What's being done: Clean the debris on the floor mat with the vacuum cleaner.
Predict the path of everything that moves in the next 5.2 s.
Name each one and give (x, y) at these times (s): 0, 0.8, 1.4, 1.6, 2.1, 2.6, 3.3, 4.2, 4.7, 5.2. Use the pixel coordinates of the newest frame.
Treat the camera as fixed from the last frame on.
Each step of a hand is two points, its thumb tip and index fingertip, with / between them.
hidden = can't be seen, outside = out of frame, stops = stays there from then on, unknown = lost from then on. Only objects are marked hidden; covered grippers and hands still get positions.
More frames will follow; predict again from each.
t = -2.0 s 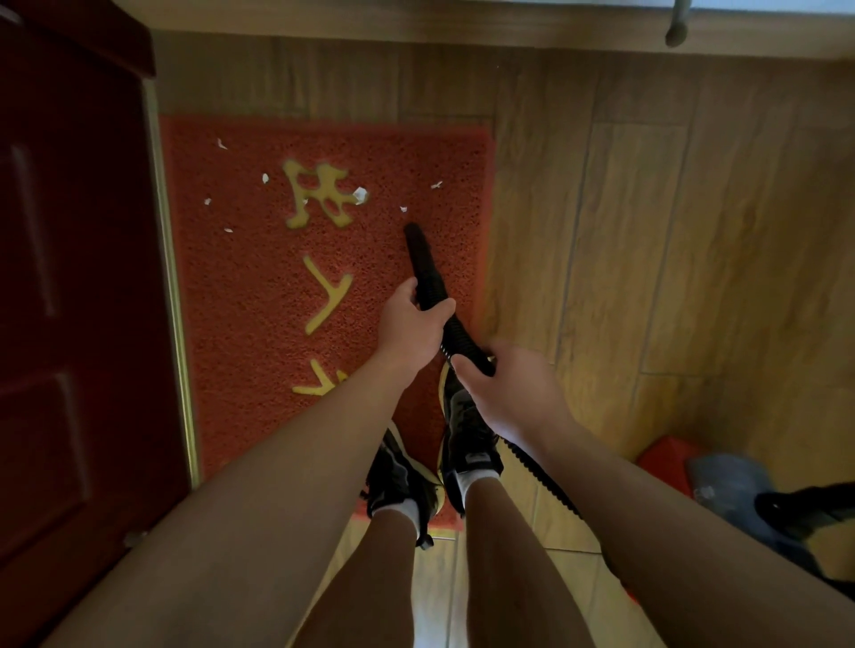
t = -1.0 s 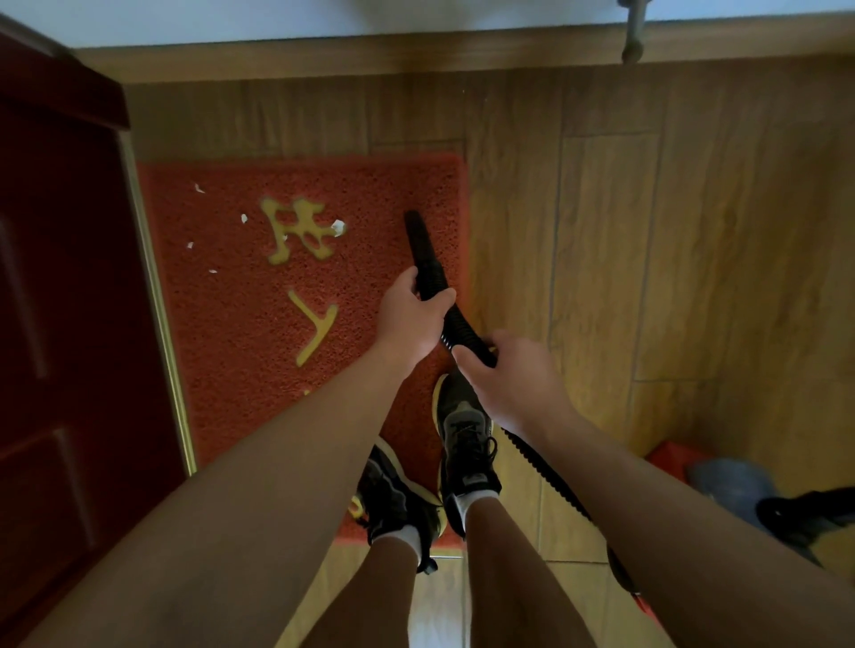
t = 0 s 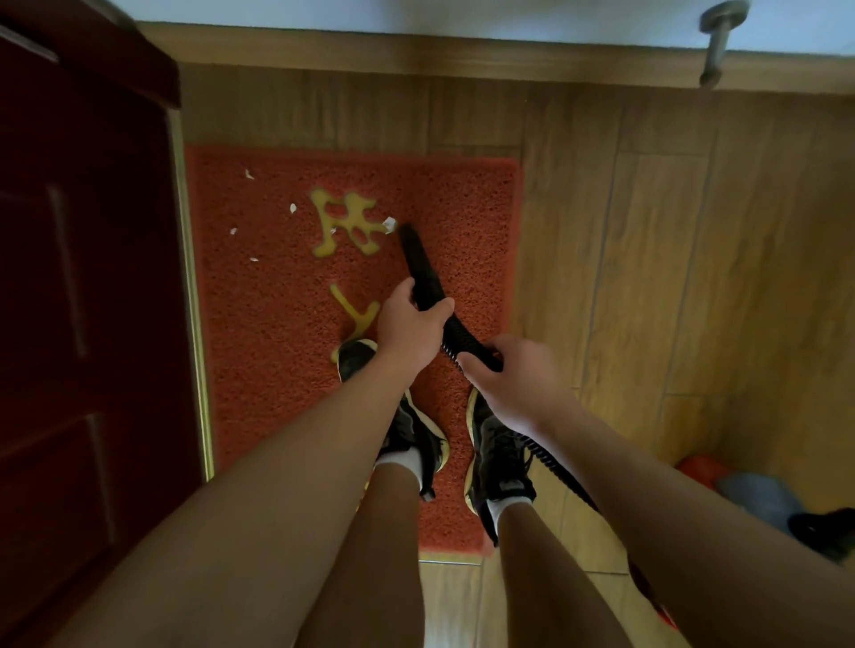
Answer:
black vacuum hose with nozzle: (458, 338) (422, 339) (381, 335) (373, 333) (339, 317) (317, 304) (291, 271) (276, 292) (274, 315) (293, 333)
left hand: (447, 296)/(435, 285) (412, 296)/(386, 278) (371, 293)/(345, 278) (364, 292)/(340, 277) (328, 275)/(310, 263) (303, 265)/(287, 250) (278, 234)/(265, 225) (262, 256)/(252, 248) (262, 276)/(246, 269) (278, 290)/(260, 286)
right hand: (462, 353)/(481, 374) (424, 352)/(440, 370) (377, 345)/(405, 366) (370, 344)/(396, 365) (332, 329)/(365, 350) (310, 317)/(337, 335) (283, 284)/(312, 300) (263, 313)/(292, 315) (268, 337)/(291, 338) (285, 356)/(310, 361)

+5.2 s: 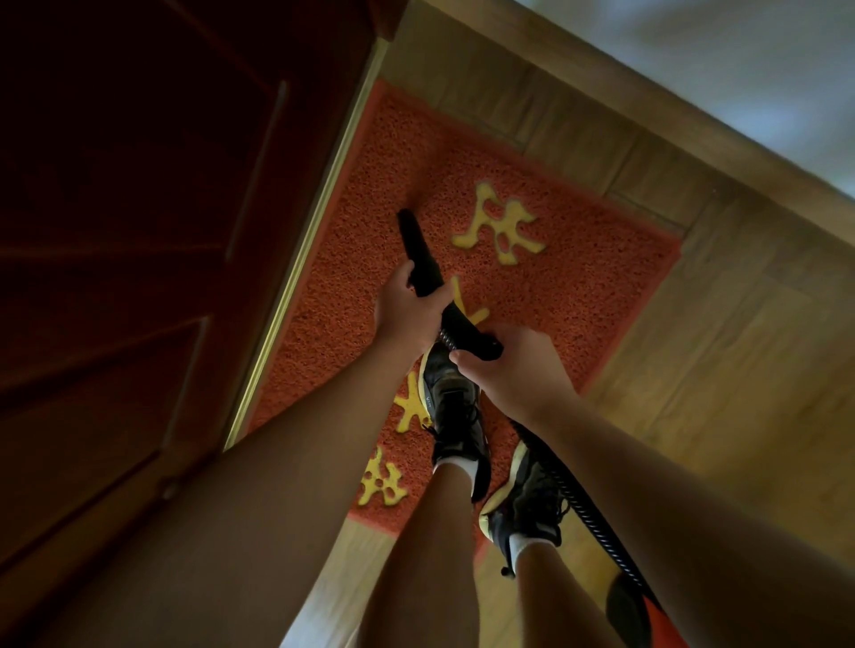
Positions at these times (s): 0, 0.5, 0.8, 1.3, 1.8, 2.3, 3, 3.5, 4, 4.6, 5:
black vacuum hose with nozzle: (457, 329) (447, 353) (446, 374) (466, 415) (475, 457) (459, 492) (438, 571) (457, 642) outside outside outside
left hand: (452, 278)/(420, 261) (440, 305)/(413, 287) (438, 327)/(409, 309) (455, 367)/(423, 349) (460, 403)/(417, 377) (452, 442)/(414, 411) (440, 525)/(408, 486) (460, 594)/(421, 544) outside/(463, 623) outside outside
right hand: (457, 353)/(485, 370) (446, 376)/(475, 398) (443, 399)/(475, 425) (464, 442)/(501, 478) (481, 489)/(514, 518) (461, 525)/(493, 553) (440, 606)/(469, 637) outside outside outside outside

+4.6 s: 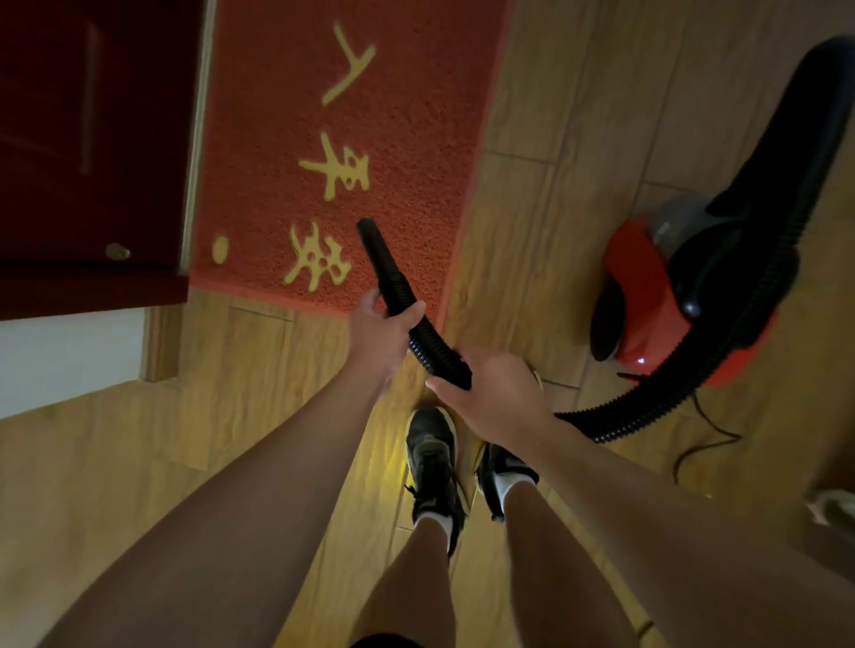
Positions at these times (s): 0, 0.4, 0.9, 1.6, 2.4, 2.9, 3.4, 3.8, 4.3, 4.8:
black vacuum hose with nozzle: (433, 351) (448, 376) (470, 398) (560, 422) (644, 457) (648, 442) (651, 440) (653, 439) (634, 437) (604, 436)
left hand: (425, 305)/(393, 286) (441, 329)/(404, 292) (465, 352)/(428, 307) (565, 383)/(528, 330) (624, 399)/(589, 348) (626, 387)/(592, 335) (626, 384)/(589, 333) (628, 381)/(594, 328) (611, 377)/(576, 324) (565, 371)/(536, 320)
right hand: (432, 374)/(452, 371) (440, 401)/(460, 399) (465, 424)/(481, 419) (566, 451)/(580, 442) (694, 374)/(717, 369) (687, 363)/(730, 355) (685, 356)/(728, 354) (692, 357)/(733, 354) (672, 359)/(711, 352) (645, 353)/(659, 336)

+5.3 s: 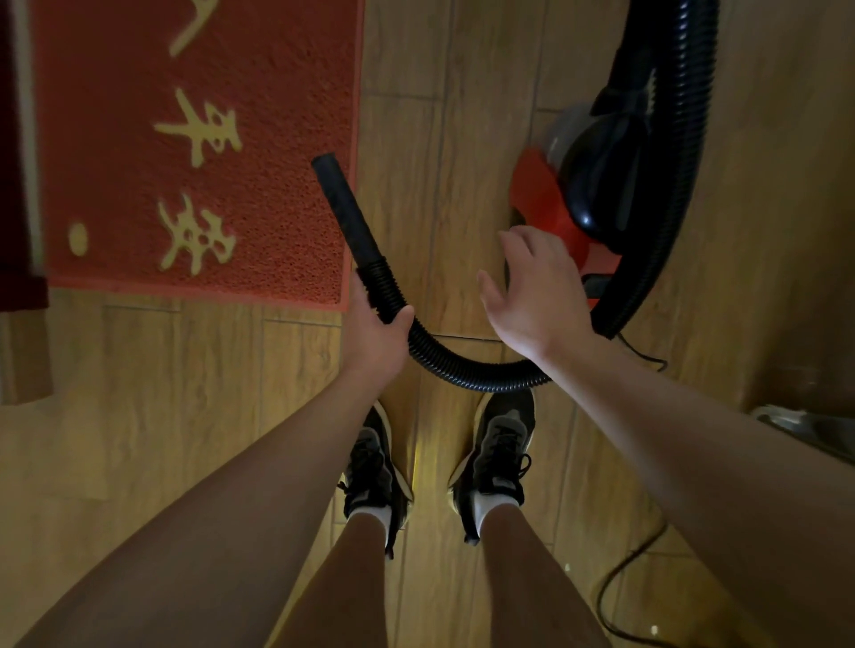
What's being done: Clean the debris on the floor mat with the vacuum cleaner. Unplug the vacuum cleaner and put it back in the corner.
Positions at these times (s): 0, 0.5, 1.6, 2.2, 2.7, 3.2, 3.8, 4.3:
black vacuum hose with nozzle: (481, 377) (451, 373) (442, 355) (461, 330) stops
left hand: (405, 307)/(375, 263) (366, 313)/(341, 292) (347, 309)/(322, 284) (310, 299)/(292, 281) (235, 262)/(224, 220) (49, 143)/(34, 36) unknown
right hand: (484, 274)/(504, 249) (435, 268)/(448, 227) (412, 253)/(423, 211) (404, 240)/(416, 195) (389, 203)/(411, 139) (373, 15)/outside unknown

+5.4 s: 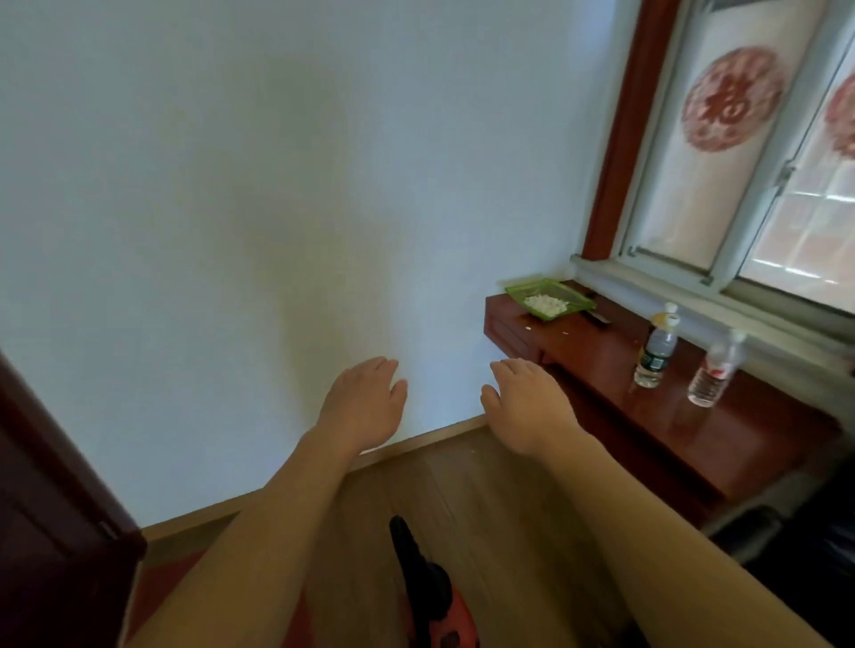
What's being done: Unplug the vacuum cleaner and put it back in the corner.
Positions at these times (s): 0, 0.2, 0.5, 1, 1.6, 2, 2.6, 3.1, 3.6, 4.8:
left hand: (401, 378)/(393, 355) (451, 401)/(445, 372) (583, 461)/(577, 423) outside unknown
right hand: (489, 381)/(496, 375) (547, 423)/(553, 411) (727, 531)/(732, 518) outside unknown

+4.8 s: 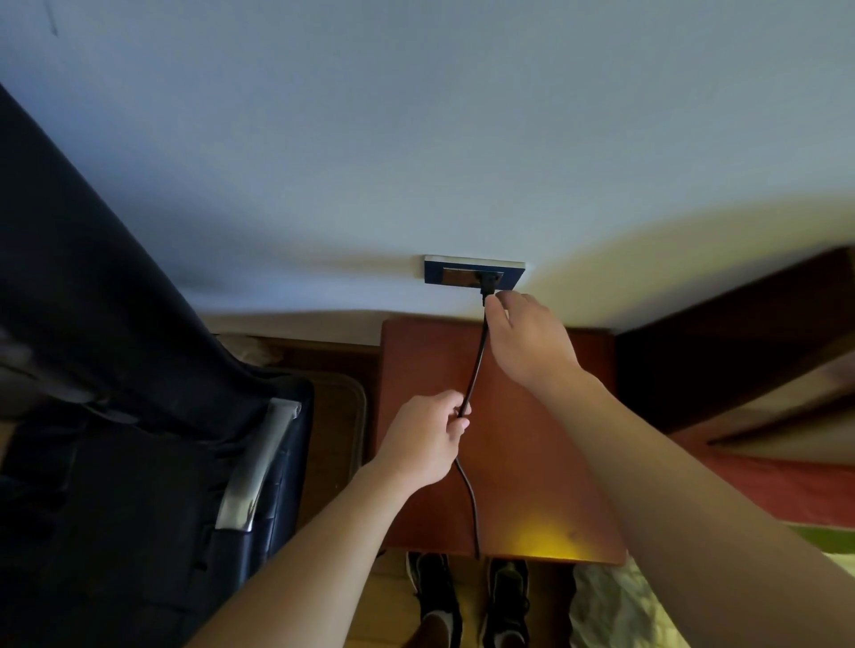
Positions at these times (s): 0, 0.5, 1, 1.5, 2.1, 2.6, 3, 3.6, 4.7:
black power cord with plug: (476, 367) (480, 361) (474, 357) (465, 418) (476, 407) (486, 399) (482, 389) (445, 414) outside
left hand: (463, 417)/(467, 413) (461, 418)/(468, 421) (452, 420)/(463, 428) (441, 486)/(453, 498) (457, 508)/(467, 499) (495, 570)/(502, 549) outside outside unknown
right hand: (494, 296)/(495, 324) (492, 287)/(478, 301) (490, 287)/(475, 295) (481, 362)/(468, 380) (505, 370)/(489, 385) (551, 413)/(533, 437) (611, 510)/(582, 532) unknown

